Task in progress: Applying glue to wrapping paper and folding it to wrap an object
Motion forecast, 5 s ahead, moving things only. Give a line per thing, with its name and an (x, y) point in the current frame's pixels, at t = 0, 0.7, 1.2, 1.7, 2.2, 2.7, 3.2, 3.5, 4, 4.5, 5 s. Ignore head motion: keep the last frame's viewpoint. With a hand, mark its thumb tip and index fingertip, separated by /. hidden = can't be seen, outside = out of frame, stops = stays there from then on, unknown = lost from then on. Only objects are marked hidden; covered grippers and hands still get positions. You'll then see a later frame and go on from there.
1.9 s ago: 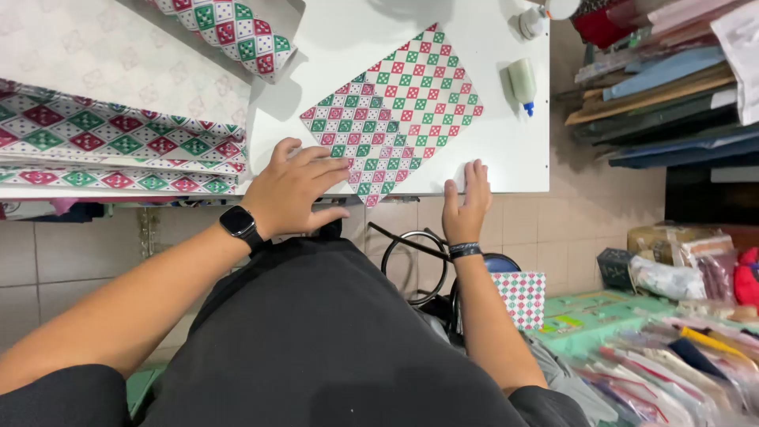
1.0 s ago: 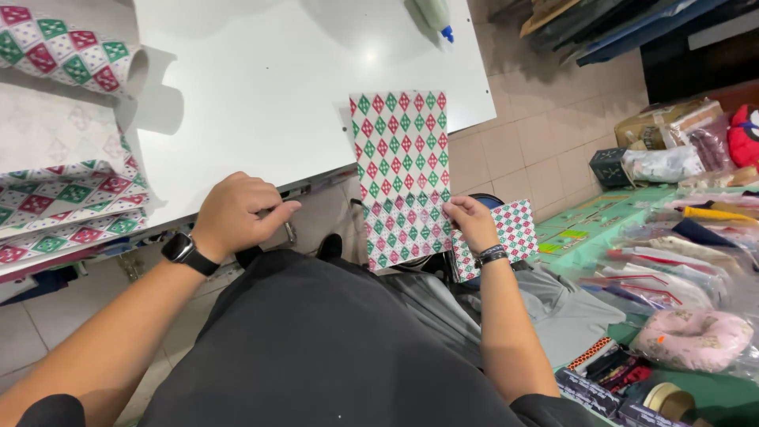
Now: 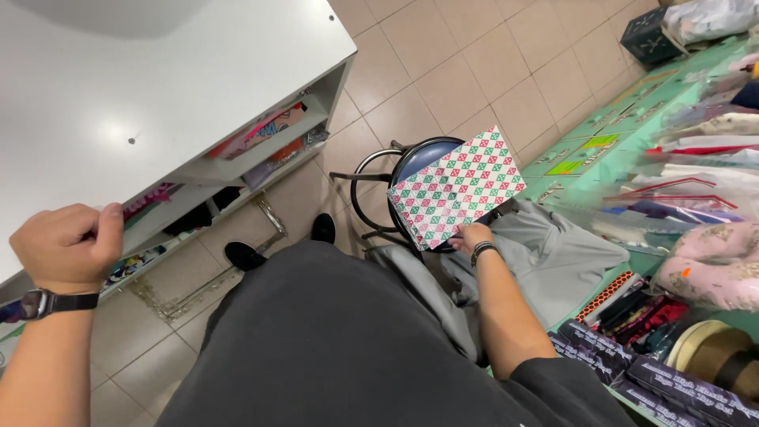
folded diamond-patterned paper bag: (458, 189) (459, 189) (453, 192) (422, 195) stops
left hand: (105, 206)/(82, 249) (109, 206)/(94, 246) (122, 211)/(105, 246) outside outside outside outside outside outside outside outside
right hand: (460, 224)/(459, 228) (456, 227)/(456, 234) (459, 214)/(480, 224) (291, 241)/(306, 234) (205, 252)/(221, 244) outside outside outside outside outside outside

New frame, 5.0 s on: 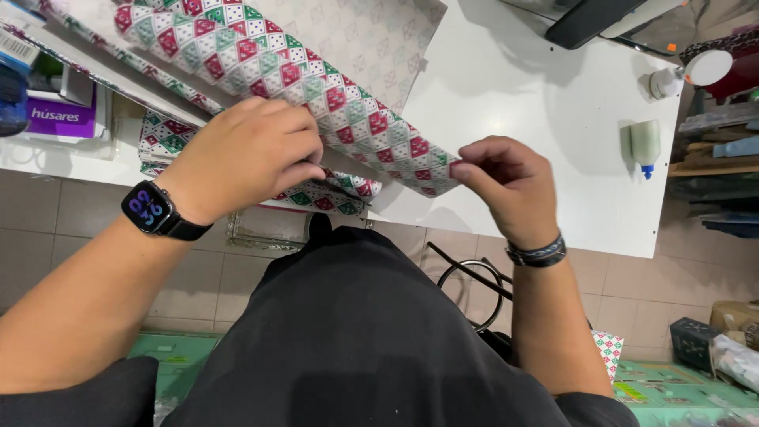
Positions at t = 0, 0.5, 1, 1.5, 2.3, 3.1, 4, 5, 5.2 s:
single sheet of patterned wrapping paper: (302, 89) (493, 134) (550, 184) (489, 190) (507, 135) (502, 116) stops
glue bottle with blue nozzle: (645, 145) (645, 145) (645, 145) (645, 145) (645, 145) (645, 145) (665, 56) (653, 87) (651, 99)
curled bundle of wrapping paper sheets: (208, 95) (237, 52) (240, 46) (360, 145) stops
left hand: (318, 171)/(303, 162) (277, 113)/(247, 103) (311, 124)/(292, 84) (459, 228)/(456, 200) (524, 172)/(510, 142) (606, 169)/(605, 110) (578, 169)/(596, 110) (578, 168)/(586, 107) (579, 168)/(586, 103)
right hand: (456, 171)/(464, 158) (692, 155)/(698, 141) (705, 268)/(721, 246) (587, 267)/(582, 251) (586, 237)/(587, 221) (647, 149)/(667, 137) (649, 48)/(643, 55) (635, 82)/(629, 89) (631, 96)/(627, 102)

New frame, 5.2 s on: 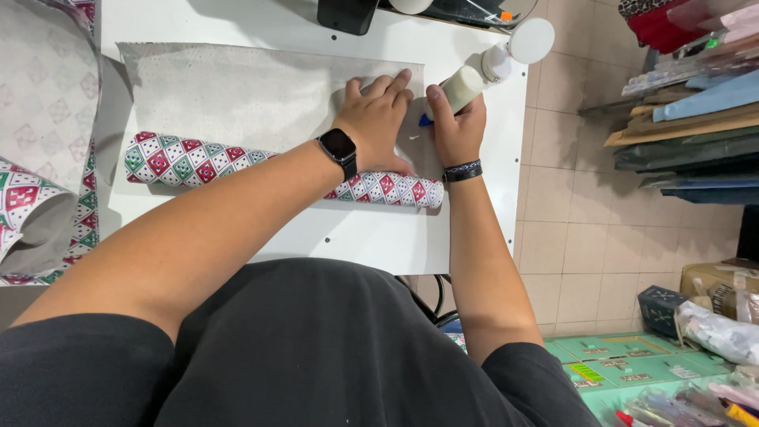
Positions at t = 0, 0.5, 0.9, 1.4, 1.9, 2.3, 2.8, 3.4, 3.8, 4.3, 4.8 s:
single sheet of patterned wrapping paper: (277, 123) (277, 123) (277, 123) (277, 123) (286, 133) (283, 143) (285, 131) (285, 131) (285, 131) (285, 131) (284, 144)
glue bottle with blue nozzle: (459, 90) (457, 136) (457, 175) (458, 220) (463, 235) (492, 194) (478, 63) (456, 50) (463, 46) (474, 56) (496, 118)
left hand: (410, 176)/(405, 98) (393, 204)/(410, 96) (389, 203)/(410, 95) (390, 209)/(409, 94) (385, 203)/(390, 152) (375, 218)/(390, 170) (371, 194)/(397, 112) (373, 194)/(398, 106) (374, 194)/(399, 105) (372, 192)/(399, 107) (373, 199)/(378, 170)
right hand: (434, 89)/(438, 95) (434, 134)/(441, 136) (434, 173)/(440, 178) (434, 219)/(440, 221) (447, 235)/(446, 235) (502, 185)/(481, 182) (469, 52)/(463, 56) (429, 49)/(443, 46) (437, 45)/(447, 41) (461, 45)/(461, 57) (506, 109)/(492, 104)

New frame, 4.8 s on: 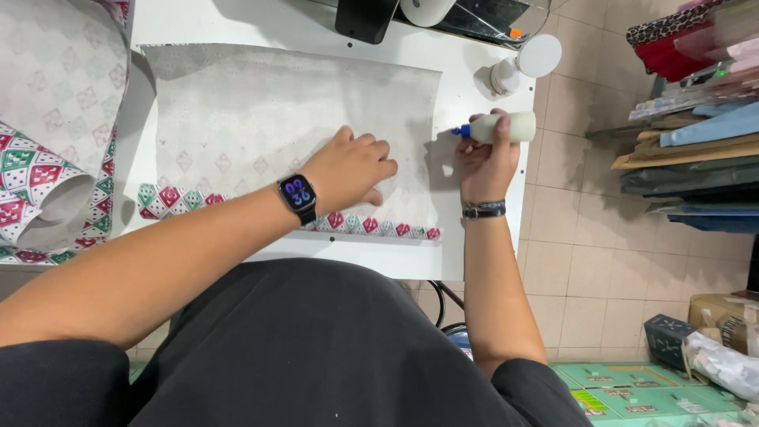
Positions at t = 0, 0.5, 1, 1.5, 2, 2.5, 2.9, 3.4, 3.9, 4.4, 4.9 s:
single sheet of patterned wrapping paper: (293, 142) (299, 152) (297, 142) (292, 150) (284, 162) (288, 166) stops
glue bottle with blue nozzle: (500, 128) (468, 198) (405, 235) (410, 234) (294, 250) (215, 245) (202, 250) (220, 252) (249, 253) (288, 255) (335, 261)
left hand: (377, 201)/(383, 173) (359, 267)/(387, 191) (353, 230)/(343, 220) (214, 247)/(225, 226) (194, 234)/(226, 217) (197, 218)/(221, 218) (186, 220)/(201, 227) (186, 223)/(201, 224) (185, 232)/(210, 219) (190, 233)/(224, 216) (179, 236)/(220, 215)
right hand: (510, 119)/(497, 115) (455, 198)/(458, 178) (407, 237)/(402, 215) (395, 234)/(412, 219) (253, 257)/(293, 230) (165, 264)/(205, 231) (153, 263)/(192, 230) (175, 263)/(208, 235) (207, 260)/(241, 237) (246, 259)/(274, 245) (296, 260)/(324, 249)

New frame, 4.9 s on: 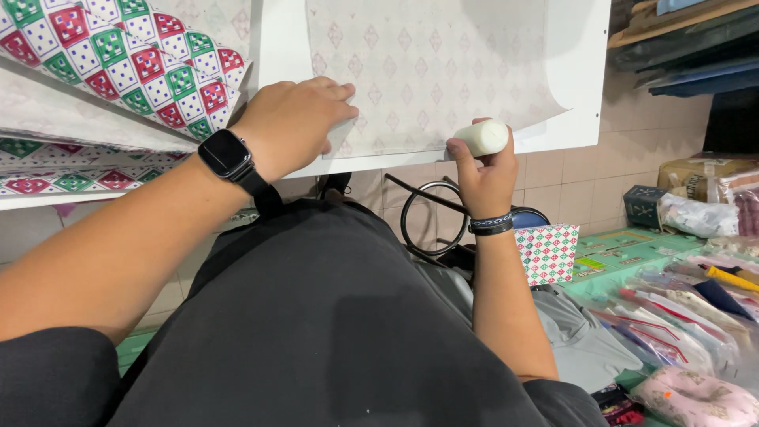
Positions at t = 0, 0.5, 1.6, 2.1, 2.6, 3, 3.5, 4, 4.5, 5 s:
single sheet of patterned wrapping paper: (427, 50) (427, 50) (427, 50) (427, 50) (432, 47) (434, 65) (443, 63) (450, 63) (476, 49) (470, 48)
glue bottle with blue nozzle: (480, 139) (517, 134) (613, 137) (594, 93) (603, 100) stops
left hand: (318, 144)/(353, 115) (318, 147)/(350, 114) (321, 155)/(351, 120) (324, 155)/(358, 126) (327, 166)/(353, 150) (318, 146)/(342, 118) (338, 151)/(321, 181) (336, 120)/(330, 76) (402, 79)/(422, 71) (454, 73)/(459, 74)
right hand: (452, 141)/(475, 127) (491, 135)/(513, 124) (606, 128)/(613, 130) (595, 80)/(613, 92) (445, 123)/(437, 51) (442, 154)/(439, 62) (447, 157)/(442, 65) (457, 159)/(446, 70) (450, 151)/(448, 54) (469, 71)/(455, 51)

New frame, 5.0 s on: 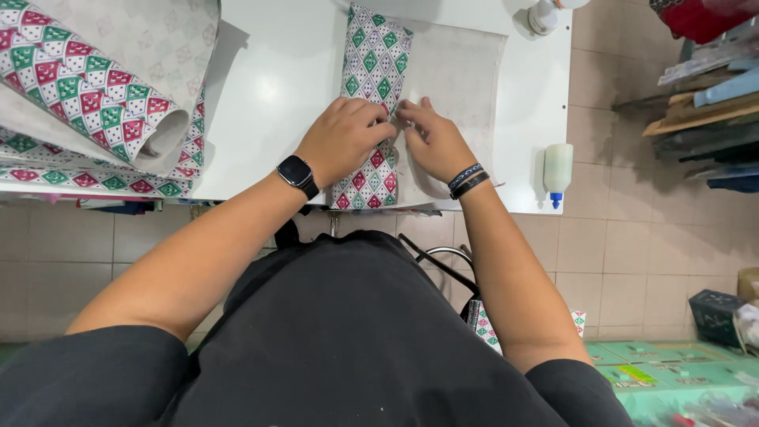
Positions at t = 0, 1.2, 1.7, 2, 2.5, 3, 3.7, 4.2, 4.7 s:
single sheet of patterned wrapping paper: (412, 113) (400, 104) (400, 105) (402, 105) (400, 107) (394, 100) (393, 101) (399, 102) (401, 102)
left hand: (379, 129)/(389, 132) (374, 168)/(379, 134) (357, 208)/(374, 195) (347, 222)/(377, 192) (299, 228)/(330, 195) (293, 204)/(323, 162) (305, 117)/(309, 58) (311, 49)/(316, 24) (355, 105)/(362, 90)
right hand: (406, 131)/(396, 114) (380, 173)/(391, 171) (382, 173)/(392, 175) (382, 173)/(392, 175) (383, 174)/(397, 171) (325, 194)/(362, 168) (320, 197)/(363, 167) (322, 200)/(364, 168) (330, 192)/(364, 174)

